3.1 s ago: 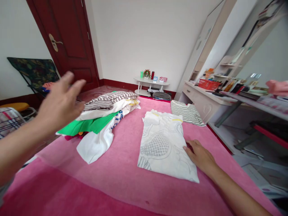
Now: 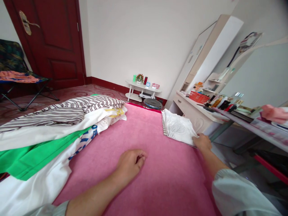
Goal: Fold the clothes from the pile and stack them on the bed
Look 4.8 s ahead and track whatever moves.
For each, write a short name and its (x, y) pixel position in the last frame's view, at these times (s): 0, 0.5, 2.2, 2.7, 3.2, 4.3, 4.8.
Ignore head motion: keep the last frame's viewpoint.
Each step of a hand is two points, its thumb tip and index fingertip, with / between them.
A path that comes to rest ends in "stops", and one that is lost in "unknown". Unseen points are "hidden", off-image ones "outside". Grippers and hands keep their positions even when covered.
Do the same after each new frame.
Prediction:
brown and white striped T-shirt: (70, 111) (70, 111) (83, 106) (118, 167) (143, 146) (163, 147) (155, 149)
left hand: (144, 158)/(147, 160) (143, 159)/(146, 161) (89, 108)/(86, 110) (141, 173)/(148, 154) (107, 125)/(107, 125) (122, 144)/(128, 119) (107, 112)/(116, 112)
right hand: (195, 134)/(197, 132) (170, 132)/(170, 127) (150, 152)/(149, 147) (154, 156)/(152, 148) (152, 154)/(151, 147) (188, 133)/(173, 128) (231, 130)/(215, 127)

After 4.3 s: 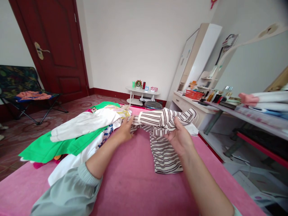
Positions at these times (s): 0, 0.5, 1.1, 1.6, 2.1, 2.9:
brown and white striped T-shirt: (162, 129) (156, 127) (146, 137) (144, 143) (142, 147) (150, 131)
left hand: (133, 134)/(135, 116) (123, 109)/(128, 110) (121, 111)/(117, 102) (129, 130)/(125, 123) (128, 136)/(127, 133) (139, 164)/(138, 166)
right hand: (175, 116)/(167, 116) (199, 110)/(190, 109) (180, 122)/(184, 117) (160, 136)/(166, 125) (161, 137)/(161, 136) (167, 165)/(173, 164)

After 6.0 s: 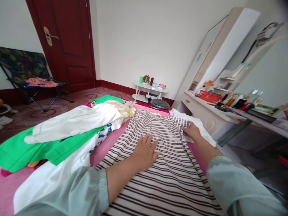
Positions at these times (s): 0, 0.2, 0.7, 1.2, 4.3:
right hand: (184, 128)/(187, 123) (189, 126)/(185, 124) (196, 127)/(197, 125) unknown

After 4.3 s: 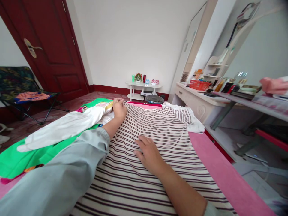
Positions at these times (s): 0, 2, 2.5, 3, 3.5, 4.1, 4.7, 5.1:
brown and white striped T-shirt: hidden (124, 149) (135, 144) (130, 138) (130, 138) (130, 138) (159, 179) (150, 150)
right hand: (136, 151)/(134, 143) (149, 105)/(150, 106) (157, 112)/(159, 106) (142, 112)/(142, 112) (143, 119)/(143, 114) (192, 155)/(193, 150) (195, 185)/(201, 189) (177, 134)/(178, 133)

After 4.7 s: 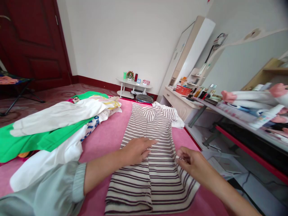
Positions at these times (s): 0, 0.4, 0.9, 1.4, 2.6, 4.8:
brown and white striped T-shirt: (154, 151) (146, 136) (143, 132) (139, 135) (139, 138) (140, 154)
left hand: (150, 152)/(158, 144) (149, 153)/(157, 155) (150, 152)/(155, 154) (151, 158)/(155, 159) (146, 181)/(149, 182) (99, 215)/outside
right hand: (176, 160)/(179, 162) (164, 127)/(165, 126) (168, 110)/(168, 110) (138, 117)/(137, 116) (139, 119)/(139, 117) (169, 203)/(161, 210)

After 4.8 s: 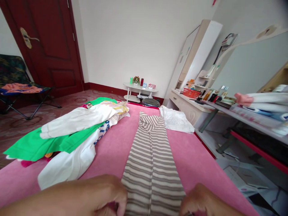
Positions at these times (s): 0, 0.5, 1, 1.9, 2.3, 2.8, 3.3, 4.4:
brown and white striped T-shirt: (151, 159) (152, 140) (153, 140) (151, 141) (151, 141) (151, 141) (147, 141) (149, 148)
right hand: (183, 214)/outside (165, 127)/(166, 126) (167, 129)/(167, 125) (154, 130)/(155, 124) (154, 145)/(159, 137) (146, 128)/(147, 131) (136, 125)/(137, 122) (158, 144)/(155, 139)

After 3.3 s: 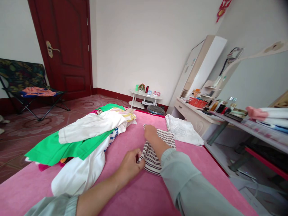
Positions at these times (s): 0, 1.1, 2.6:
brown and white striped T-shirt: (155, 151) (158, 160) (158, 160)
left hand: (143, 159)/(140, 161) (148, 158)/(148, 156) (142, 156)/(141, 146)
right hand: (144, 133)/(144, 130) (167, 155)/(163, 149) (176, 160)/(179, 159)

